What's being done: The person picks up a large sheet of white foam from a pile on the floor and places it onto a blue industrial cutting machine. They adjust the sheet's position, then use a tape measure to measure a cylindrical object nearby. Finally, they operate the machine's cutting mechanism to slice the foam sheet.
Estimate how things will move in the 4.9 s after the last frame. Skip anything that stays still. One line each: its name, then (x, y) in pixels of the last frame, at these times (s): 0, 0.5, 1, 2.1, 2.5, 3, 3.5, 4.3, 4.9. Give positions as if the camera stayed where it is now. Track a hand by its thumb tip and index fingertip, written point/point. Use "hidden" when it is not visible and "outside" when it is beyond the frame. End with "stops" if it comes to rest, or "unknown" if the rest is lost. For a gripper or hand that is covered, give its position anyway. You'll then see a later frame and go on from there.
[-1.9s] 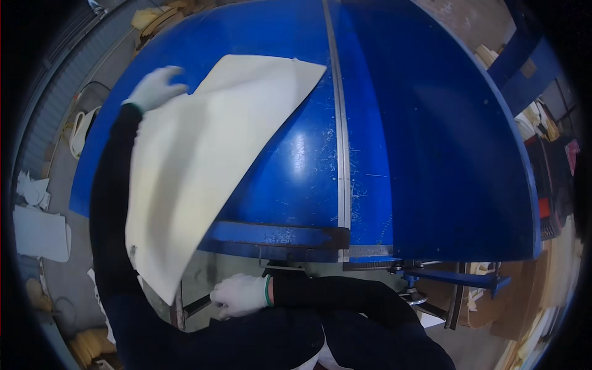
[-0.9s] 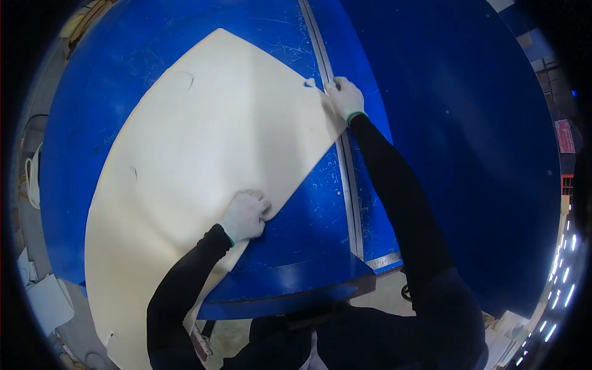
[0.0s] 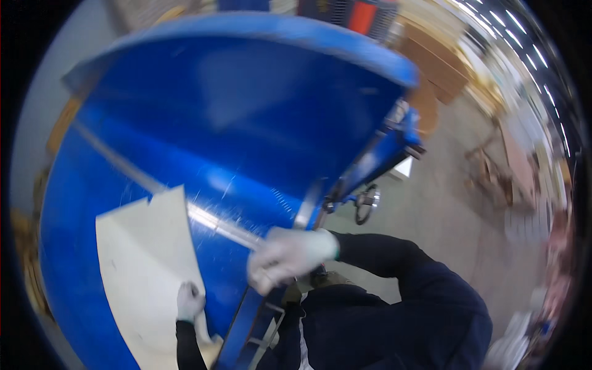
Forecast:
large white foam sheet: (148, 277) (154, 287) (136, 302) (149, 333) (149, 333) (149, 333) (149, 333) (149, 333) hidden
blue sliding table with fence: (134, 250) (134, 250) (134, 250) (164, 299) (137, 319) (137, 315) (161, 323) (213, 331) (208, 323)
left hand: (199, 296)/(195, 294) (211, 299)/(189, 282) (171, 291)/(159, 278) outside outside (235, 323)/(212, 328) (224, 315)/(205, 312) (259, 330)/(248, 328) unknown
right hand: (262, 292)/(269, 289) (443, 133)/(456, 132) (253, 301)/(243, 287) (228, 298)/(226, 294) (227, 302)/(227, 300) (231, 303)/(224, 295) (304, 309)/(297, 306) (345, 256)/(342, 252) (301, 192)/(295, 178)

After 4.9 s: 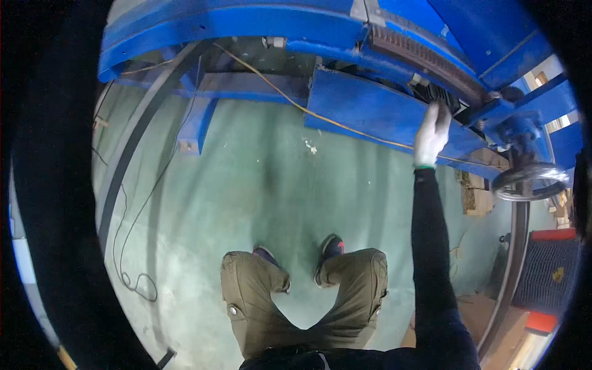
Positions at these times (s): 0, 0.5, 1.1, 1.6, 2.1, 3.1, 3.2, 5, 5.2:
ragged strip of foam debris: hidden (358, 30) (358, 30) (364, 29) (369, 56) (359, 100) (328, 128) hidden hidden
right hand: (434, 108)/(440, 104) (420, 49)/(418, 56) (386, 34)/(391, 36) (368, 20)/(378, 23) (381, 54)/(381, 58) (357, 105)/(361, 100) (327, 126)/(331, 125) (292, 269)/(287, 268) (345, 213)/(346, 212)

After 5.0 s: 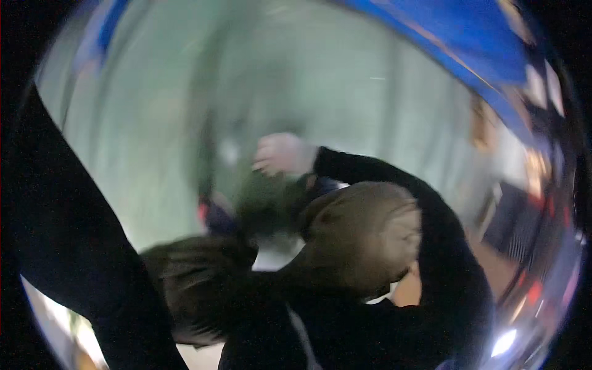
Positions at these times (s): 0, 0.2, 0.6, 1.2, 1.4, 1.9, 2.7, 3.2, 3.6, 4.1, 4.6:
right hand: (269, 172)/(263, 170) (341, 112)/(344, 108) (541, 311)/(547, 306) (519, 287)/(528, 285) (516, 183)/(533, 166) unknown

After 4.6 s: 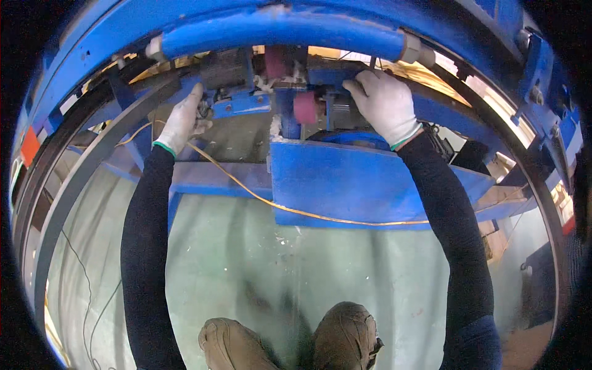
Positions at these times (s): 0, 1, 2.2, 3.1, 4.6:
left hand: (198, 86)/(207, 102) (199, 87)/(209, 106) (206, 101)/(206, 88) (189, 95)/(202, 101) (195, 90)/(203, 110)
right hand: (348, 85)/(364, 85) (345, 93)/(350, 76) (388, 65)/(400, 67) (384, 89)/(376, 71) (389, 82)/(383, 66)

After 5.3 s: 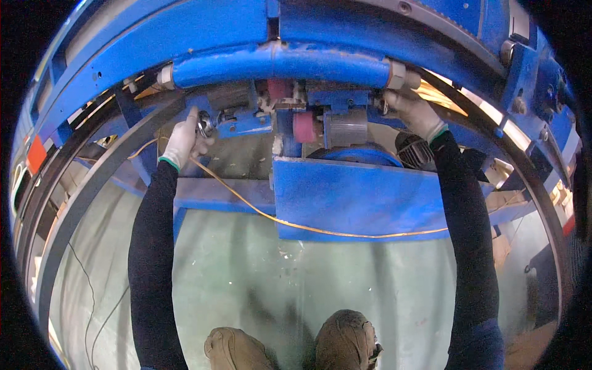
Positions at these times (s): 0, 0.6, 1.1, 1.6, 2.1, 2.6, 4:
left hand: (197, 113)/(207, 132) (194, 121)/(204, 115) (212, 122)/(213, 127) (201, 114)/(215, 124) (196, 120)/(204, 113) (208, 127)/(206, 115) (201, 125)/(203, 115)
right hand: (386, 96)/(379, 82) (383, 100)/(375, 90) (387, 105)/(381, 90) (387, 96)/(379, 90) (381, 104)/(374, 96) (387, 103)/(378, 85) (384, 95)/(375, 89)

